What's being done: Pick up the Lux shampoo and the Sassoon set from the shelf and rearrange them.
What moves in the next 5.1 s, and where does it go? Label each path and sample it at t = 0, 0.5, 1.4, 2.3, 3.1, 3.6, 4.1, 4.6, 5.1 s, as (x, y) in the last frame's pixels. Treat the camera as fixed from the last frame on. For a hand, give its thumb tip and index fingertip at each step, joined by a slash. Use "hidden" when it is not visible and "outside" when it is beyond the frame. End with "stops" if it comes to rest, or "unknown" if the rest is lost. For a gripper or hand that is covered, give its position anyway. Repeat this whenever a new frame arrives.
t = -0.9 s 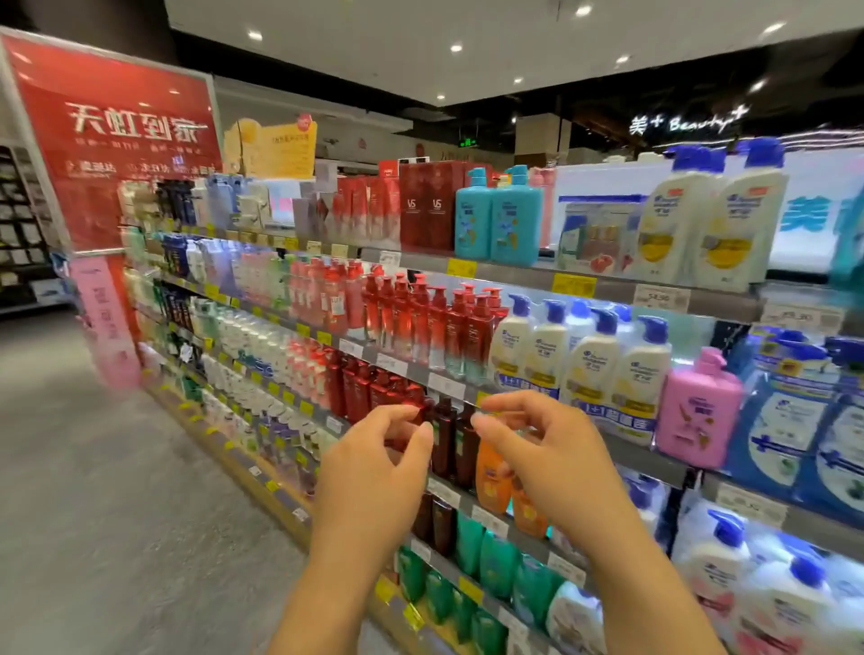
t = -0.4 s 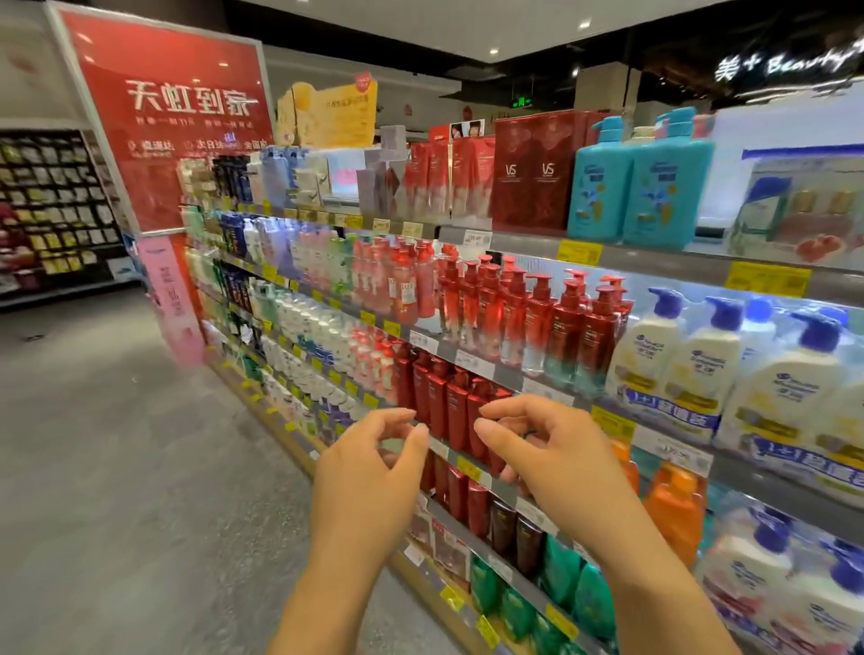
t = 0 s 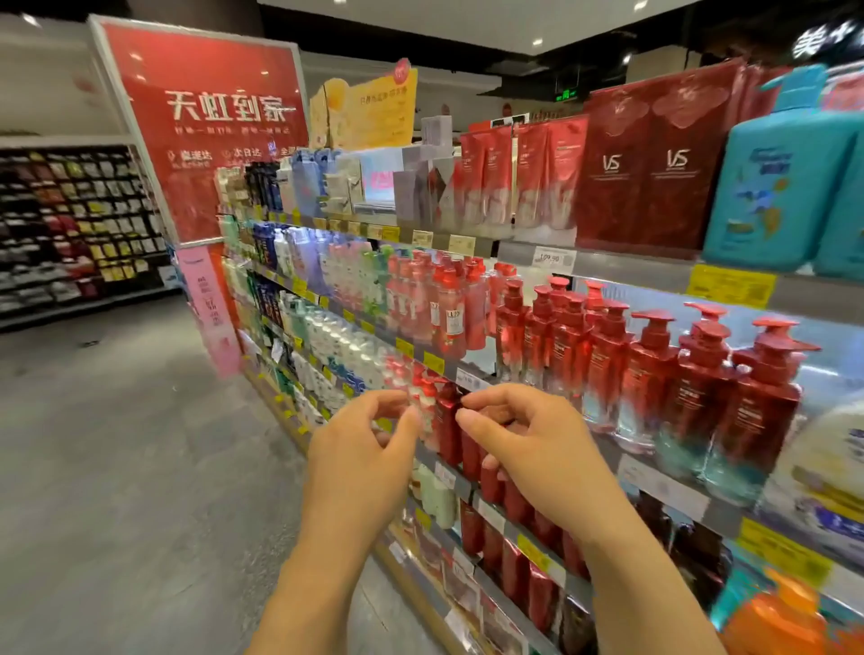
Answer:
coral Lux pump bottle: (451, 319) (451, 319) (451, 319) (445, 314) (437, 307) stops
coral Lux pump bottle: (437, 312) (437, 312) (437, 312) (433, 311) (424, 304) stops
white diamond-patterned Sassoon box: (443, 192) (443, 192) (443, 192) (443, 192) (443, 192) (443, 192) (455, 199) (466, 202) (465, 200)
left hand: (416, 405)/(414, 397) (357, 325)/(355, 322) (419, 281)/(423, 266) (435, 291)/(442, 265) (431, 287)/(444, 260) (395, 220)/(404, 214) (421, 160)/(433, 155) (431, 158)/(439, 165) (428, 155)/(439, 157)
right hand: (464, 410)/(462, 405) (385, 323)/(385, 320) (435, 290)/(462, 282) (435, 296)/(465, 286) (432, 290)/(468, 286) (421, 221)/(431, 223) (425, 161)/(434, 147) (446, 158)/(443, 162) (436, 164)/(444, 159)

